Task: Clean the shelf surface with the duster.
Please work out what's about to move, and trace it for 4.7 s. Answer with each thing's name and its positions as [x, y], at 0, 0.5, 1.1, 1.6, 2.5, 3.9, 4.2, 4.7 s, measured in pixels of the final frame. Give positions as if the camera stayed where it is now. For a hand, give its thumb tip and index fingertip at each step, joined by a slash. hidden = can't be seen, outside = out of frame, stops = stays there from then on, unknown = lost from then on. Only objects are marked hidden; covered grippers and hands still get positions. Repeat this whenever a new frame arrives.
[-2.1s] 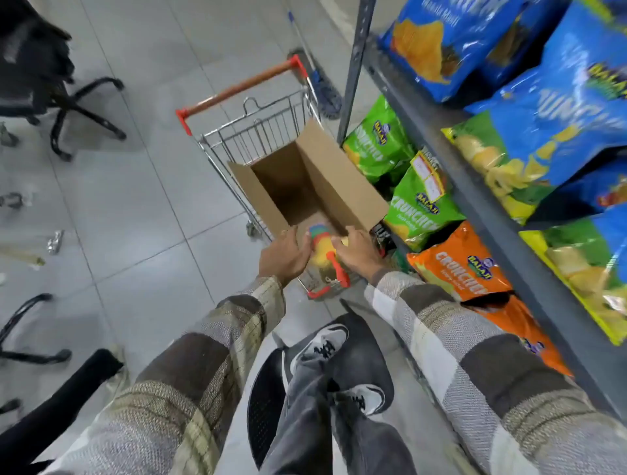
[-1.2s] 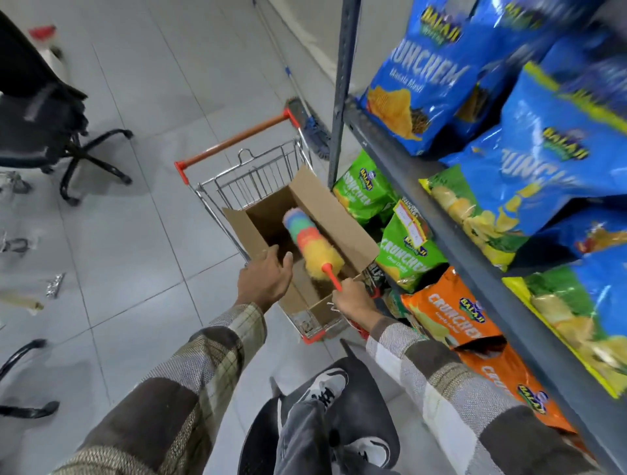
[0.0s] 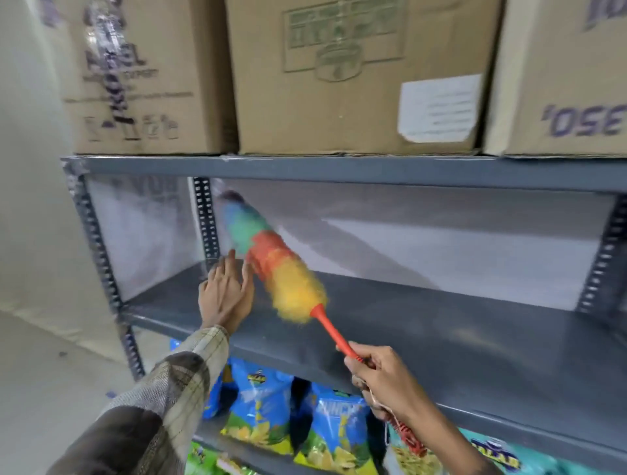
rainbow duster with red handle: [292, 285] [449, 312] [470, 329] [505, 349] [356, 351] [266, 295] [273, 282] [294, 302]
left hand: [251, 263]/[236, 251] [374, 294]/[362, 272] [399, 347]/[389, 318] [390, 342]/[383, 316] [336, 320]/[331, 298] [248, 307]/[247, 280] [246, 307]/[241, 278] [260, 306]/[257, 275]
right hand: [352, 360]/[340, 352] [504, 417]/[487, 394] [519, 443]/[508, 422] outside/[553, 449] [357, 421]/[352, 393] [304, 355]/[289, 345] [338, 326]/[331, 333] [352, 311]/[348, 317]

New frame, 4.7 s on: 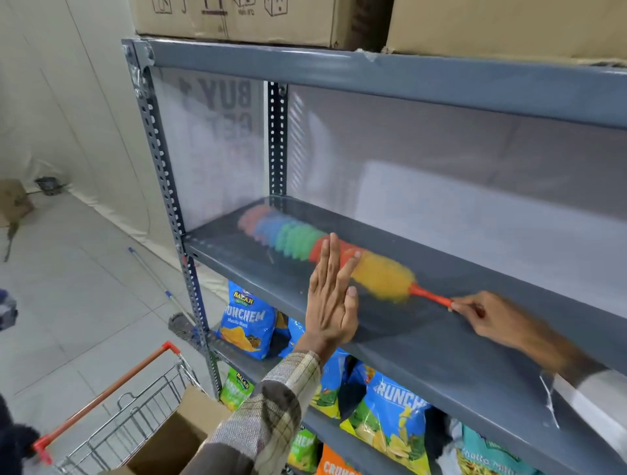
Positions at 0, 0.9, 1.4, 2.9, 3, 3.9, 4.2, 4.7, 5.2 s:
rainbow duster with red handle: [377, 274] [353, 262] [396, 250] [352, 296] [328, 276] [333, 265] [367, 243] [370, 202] [385, 250]
left hand: [348, 280]/[352, 242] [352, 275]/[355, 239] [353, 271]/[356, 238] [305, 263]/[303, 231] [304, 262]/[298, 230] [321, 268]/[323, 231] [321, 265]/[324, 230] stops
right hand: [456, 305]/[446, 310] [431, 302]/[421, 308] [459, 277]/[458, 291] [353, 357]/[342, 338] [345, 326]/[329, 318] [390, 290]/[377, 288] [416, 268]/[410, 277] [436, 257]/[422, 247] [443, 278]/[436, 286]

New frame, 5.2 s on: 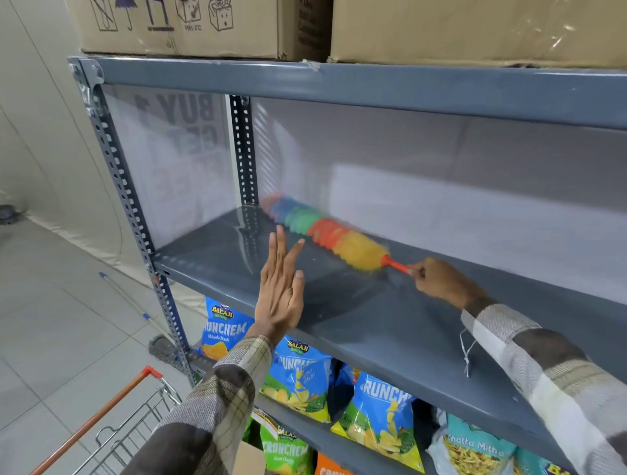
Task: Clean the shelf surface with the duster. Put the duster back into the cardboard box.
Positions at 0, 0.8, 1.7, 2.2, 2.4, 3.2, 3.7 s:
rainbow duster with red handle: [358, 250] [331, 273] [323, 217] [199, 341] [198, 407] outside outside
left hand: [296, 268]/[298, 238] [297, 267]/[298, 235] [251, 255]/[242, 225] [127, 387]/[111, 369] [124, 456]/[110, 440] outside outside
right hand: [414, 272]/[409, 281] [399, 292]/[386, 296] [386, 277]/[372, 270] [263, 416]/[257, 402] outside outside outside

